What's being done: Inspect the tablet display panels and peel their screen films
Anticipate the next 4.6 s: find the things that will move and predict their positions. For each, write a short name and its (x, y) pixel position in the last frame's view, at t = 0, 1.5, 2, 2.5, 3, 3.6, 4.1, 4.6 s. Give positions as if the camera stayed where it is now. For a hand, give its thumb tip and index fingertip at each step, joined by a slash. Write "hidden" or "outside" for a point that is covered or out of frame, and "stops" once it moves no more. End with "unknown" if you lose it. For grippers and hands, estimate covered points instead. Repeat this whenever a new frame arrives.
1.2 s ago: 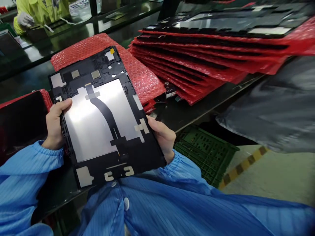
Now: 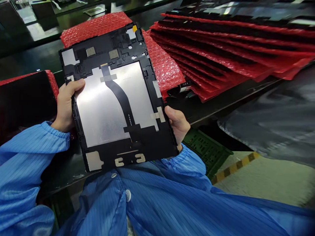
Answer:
tablet display panel: (117, 100) (117, 118) (114, 117) (99, 98) (64, 41) hidden (101, 70) (118, 97)
black tweezers: hidden (173, 123) (170, 121) (182, 92) (205, 37) hidden hidden hidden
left hand: (80, 82)/(79, 90) (60, 81)/(87, 78) (78, 85)/(81, 96) (23, 57)/(18, 67) unknown
right hand: (160, 109)/(152, 115) (149, 119)/(144, 111) (146, 116)/(140, 110) unknown

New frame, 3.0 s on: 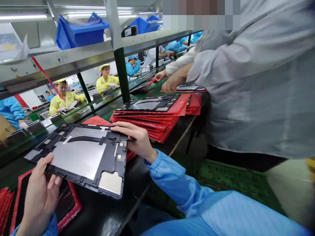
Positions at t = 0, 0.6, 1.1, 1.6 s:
tablet display panel: (81, 154) (91, 109) (95, 159) (111, 164)
black tweezers: (129, 138) (144, 131) (160, 128) hidden
left hand: (55, 156)/(53, 163) (64, 152)/(52, 142) (96, 191)/(101, 197) (108, 215)/(120, 217)
right hand: (121, 138)/(110, 132) (129, 130)/(130, 142) (141, 131)/(143, 136) unknown

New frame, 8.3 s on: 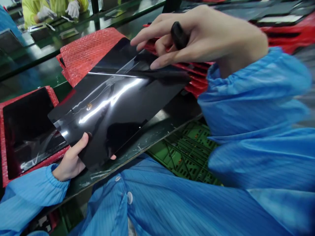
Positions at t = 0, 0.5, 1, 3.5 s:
tablet display panel: (117, 102) (117, 102) (110, 110) (118, 122)
left hand: (92, 132)/(109, 142) (92, 134)/(108, 142) (93, 137)/(111, 142) (96, 149)/(113, 162)

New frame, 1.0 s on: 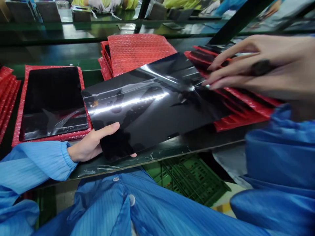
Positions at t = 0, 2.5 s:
tablet display panel: (153, 104) (160, 117)
left hand: (120, 125)/(138, 136) (129, 135)/(136, 154)

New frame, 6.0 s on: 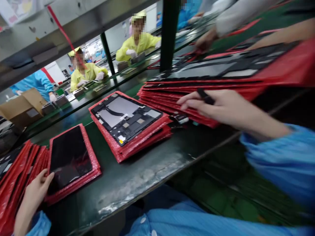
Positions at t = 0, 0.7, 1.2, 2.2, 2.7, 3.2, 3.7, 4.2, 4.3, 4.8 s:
tablet display panel: (125, 117) (125, 117) (125, 117) (122, 113) (153, 120) (143, 113) (149, 113) (136, 150) (138, 151) (136, 149)
black tweezers: (205, 97) (181, 123) (199, 107) (163, 96) (216, 74) (209, 101) (201, 129) (177, 142) stops
left hand: (54, 172)/(53, 171) (115, 134)/(113, 127) (115, 132)/(108, 139) (117, 136)/(110, 142) (68, 117)/(90, 119) (87, 128)/(91, 126) (63, 127)/(99, 119) (101, 137)/(108, 131) (103, 138)/(109, 132) (106, 136)/(109, 142)
right hand: (184, 102)/(178, 105) (181, 123)/(170, 113) (186, 104)/(175, 102) (140, 107)/(148, 106) (182, 92)/(194, 94) (199, 74)/(177, 108) (163, 129)/(162, 115) (153, 144)/(150, 140) (153, 144)/(150, 140) (152, 146)/(151, 143)

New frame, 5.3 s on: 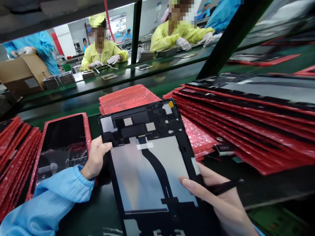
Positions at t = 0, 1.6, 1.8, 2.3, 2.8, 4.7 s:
tablet display panel: (152, 174) (148, 175) (147, 175) (148, 176) (145, 180) (145, 152)
black tweezers: (222, 187) (215, 190) (215, 192) (217, 191) hidden (218, 179)
left hand: (111, 141)/(115, 142) (106, 130)/(99, 135) (106, 131)/(98, 137) (107, 129)/(97, 139) (111, 128)/(108, 133) (118, 133)/(114, 136)
right hand: (178, 174)/(170, 167) (174, 180)/(163, 177) (173, 180)/(161, 174) (175, 179)/(173, 190) unknown

